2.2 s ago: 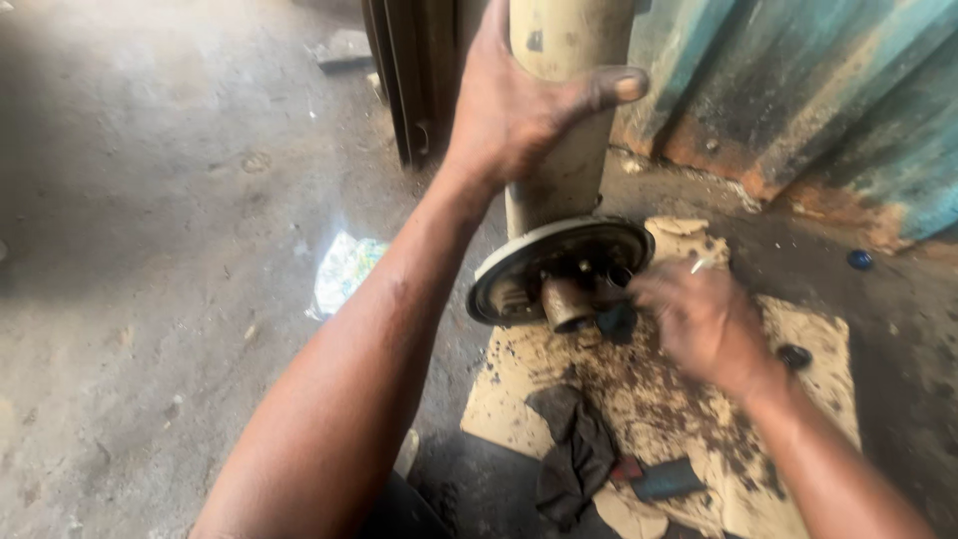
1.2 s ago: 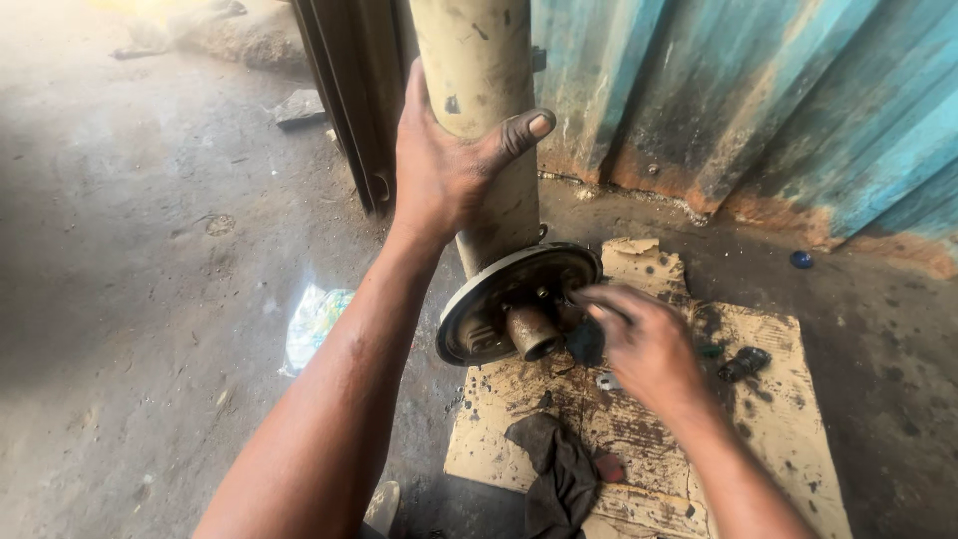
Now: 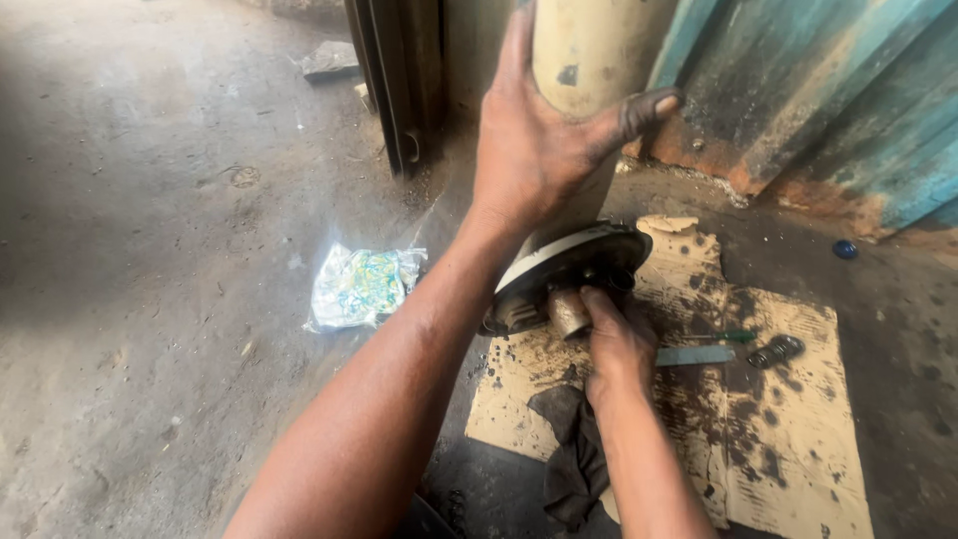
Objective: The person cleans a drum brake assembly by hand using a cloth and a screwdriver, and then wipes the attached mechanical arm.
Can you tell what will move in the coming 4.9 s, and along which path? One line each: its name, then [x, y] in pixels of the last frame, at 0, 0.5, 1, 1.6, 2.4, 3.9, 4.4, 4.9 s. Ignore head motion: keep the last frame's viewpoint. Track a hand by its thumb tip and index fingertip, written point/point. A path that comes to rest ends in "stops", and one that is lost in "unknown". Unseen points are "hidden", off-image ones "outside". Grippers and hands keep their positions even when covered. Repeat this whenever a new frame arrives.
blue-backed sandpaper piece: [583, 311] [588, 309] [575, 324] [583, 341] [583, 340] hidden [644, 296] [581, 310]
left hand: [666, 122]/outside [662, 101]/outside [667, 106]/outside [649, 105]/[550, 1] [661, 112]/outside stops
right hand: [587, 290]/[598, 289] [562, 306]/[576, 296] [559, 325]/[571, 305] [599, 298]/[586, 298] [594, 295]/[580, 295] [582, 309]/[587, 307] [629, 317]/[635, 296] [567, 323]/[573, 305]

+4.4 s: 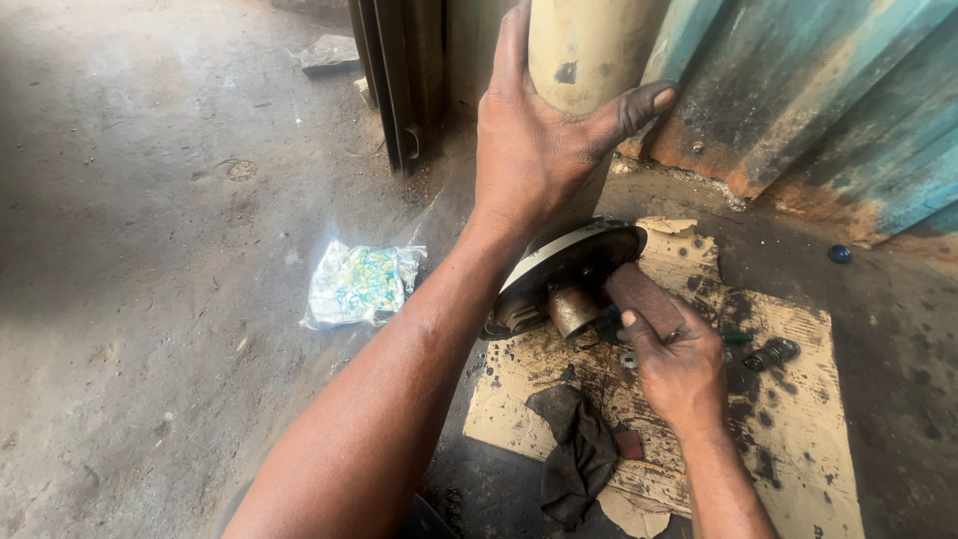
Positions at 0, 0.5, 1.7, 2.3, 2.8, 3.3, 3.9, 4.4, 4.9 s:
beige arm with drum brake assembly: [578, 190] [574, 195] [575, 189] [579, 195] [583, 202] [578, 190] [595, 201] [607, 208] [596, 202]
blue-backed sandpaper piece: [644, 299] [582, 312] [602, 314] [571, 317] [577, 313] hidden hidden hidden hidden
left hand: [666, 108]/outside [662, 114]/outside [663, 95]/outside [665, 112]/outside [672, 114]/[571, 8] [661, 88]/outside [683, 123]/[581, 20] [697, 134]/[596, 15] [678, 130]/[585, 15]
right hand: [627, 320]/[633, 300] [566, 325]/[571, 307] [576, 344]/[603, 307] [549, 413]/[589, 310] [587, 363]/[597, 307] [566, 329]/[577, 327] [568, 366]/[581, 310] [540, 352]/[581, 344] [560, 338]/[595, 307]

